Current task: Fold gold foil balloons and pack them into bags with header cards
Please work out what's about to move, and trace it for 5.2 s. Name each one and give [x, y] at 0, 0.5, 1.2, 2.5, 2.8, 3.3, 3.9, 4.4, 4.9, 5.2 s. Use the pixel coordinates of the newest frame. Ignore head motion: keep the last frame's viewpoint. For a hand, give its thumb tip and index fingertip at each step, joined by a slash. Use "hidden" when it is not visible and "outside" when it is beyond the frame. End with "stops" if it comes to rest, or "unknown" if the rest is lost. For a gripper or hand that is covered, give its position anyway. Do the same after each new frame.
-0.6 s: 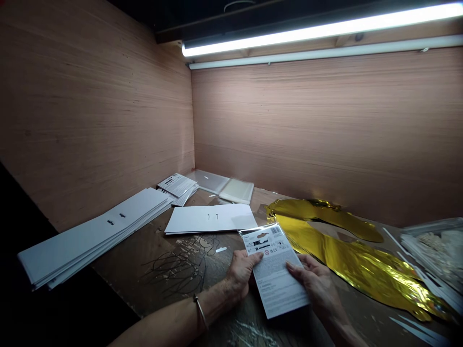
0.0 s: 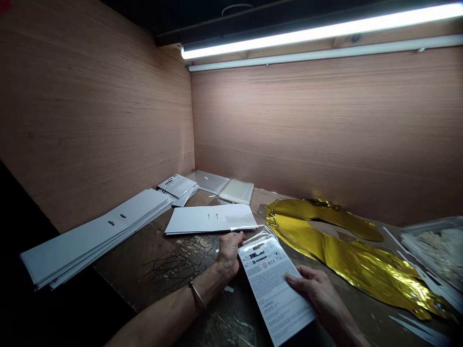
white printed header card: [276, 286] [278, 277] [279, 261] [280, 252] [301, 239] [284, 246] [280, 249] [270, 274] [271, 278] [274, 271]
clear plastic bag: [271, 275] [275, 269] [279, 261] [280, 254] [301, 241] [284, 248] [280, 252] [270, 276] [271, 281] [275, 278]
left hand: [247, 233]/[245, 240] [270, 266]/[269, 257] [276, 261]/[280, 254] [281, 258]/[282, 253] [278, 253]/[280, 250] [281, 265]/[278, 237] [276, 249]/[280, 246] [259, 243]/[252, 223] [257, 240]/[253, 240] [256, 229]/[257, 233]
right hand: [285, 272]/[283, 277] [289, 268]/[293, 266] [294, 273]/[289, 266] [288, 281]/[290, 288] [309, 269]/[313, 248] [291, 265]/[286, 257] [290, 262]/[285, 254] [284, 286]/[275, 273] [284, 285]/[276, 275] [289, 278]/[277, 266]

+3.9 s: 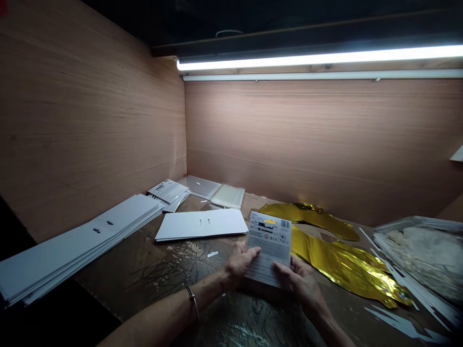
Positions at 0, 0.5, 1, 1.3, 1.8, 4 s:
white printed header card: [268, 250] [260, 275] [261, 279] [263, 271] [257, 250] [264, 277]
clear plastic bag: [268, 253] [260, 277] [261, 281] [264, 278] [257, 255] [266, 287]
left hand: [265, 249]/[268, 247] [249, 245]/[243, 226] [247, 242]/[244, 243] [246, 232]/[248, 235] [249, 236]/[252, 230] [287, 293]/[283, 264]
right hand: [278, 262]/[273, 255] [273, 284]/[264, 272] [272, 283]/[265, 275] [277, 276]/[266, 266] [277, 284]/[269, 266] unknown

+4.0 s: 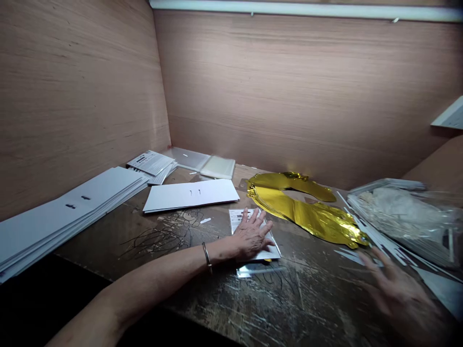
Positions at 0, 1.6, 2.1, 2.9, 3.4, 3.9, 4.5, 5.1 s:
white printed header card: [255, 235] [235, 223] [247, 230] [244, 230] [244, 233] stops
clear plastic bag: [256, 243] [237, 227] [248, 234] [245, 234] [245, 237] [246, 238] stops
left hand: [274, 245]/[272, 223] [231, 247]/[240, 230] [255, 263]/[254, 239] [260, 237]/[263, 225] [261, 241]/[262, 228] [259, 240]/[263, 229] [261, 243]/[264, 233] [260, 241]/[264, 233]

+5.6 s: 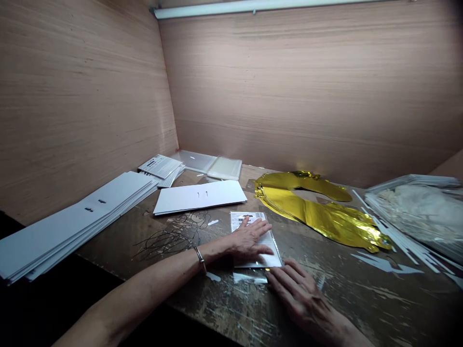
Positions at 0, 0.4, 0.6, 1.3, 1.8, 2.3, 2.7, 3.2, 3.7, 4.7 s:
white printed header card: [255, 239] [258, 238] [257, 234] [268, 217] [274, 217] [267, 216] [264, 219] [268, 227] [270, 230] [259, 237]
clear plastic bag: [255, 246] [259, 244] [259, 241] [268, 217] [274, 218] [268, 218] [264, 221] [269, 230] [271, 233] [259, 238]
white plastic straw: hidden hidden hidden hidden [411, 242] [365, 229] [312, 238] [298, 238] hidden hidden
left hand: [271, 255]/[273, 230] [268, 268]/[265, 256] [265, 260]/[268, 257] [272, 227]/[278, 232] [277, 232]/[283, 239] [274, 229]/[279, 231] [275, 233]/[279, 233] [278, 247]/[281, 244] [280, 254]/[283, 249] [258, 268]/[263, 262]
right hand: [281, 288]/[265, 281] [291, 305]/[272, 292] [290, 302]/[274, 293] [370, 254]/[361, 247] [425, 253]/[427, 256] [401, 248]/[390, 245] [326, 244]/[333, 261] [304, 244]/[304, 251] [303, 243]/[296, 240] [286, 255]/[286, 263]

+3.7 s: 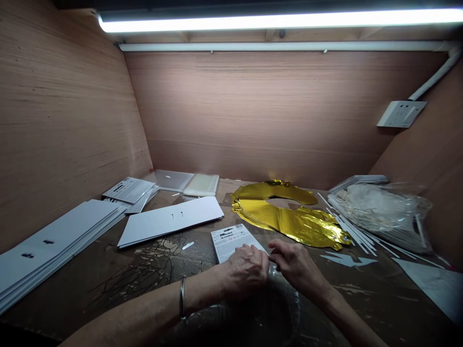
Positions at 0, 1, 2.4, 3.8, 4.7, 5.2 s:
white printed header card: [239, 247] [231, 255] [127, 192] stops
clear plastic bag: [241, 250] [231, 256] [127, 192] stops
gold foil ring-shaped balloon: [285, 220] [285, 220] [285, 220] [279, 207] [262, 252] [265, 247]
left hand: [253, 270]/[256, 263] [232, 290]/[238, 282] [145, 192]/[141, 191] [259, 210]/[261, 208] [230, 230]/[233, 229] [228, 216]/[222, 219]
right hand: [273, 254]/[267, 251] [260, 269]/[261, 278] [270, 235]/[269, 235] [277, 173]/[278, 179] [277, 223]/[273, 214] [288, 215]/[287, 208]

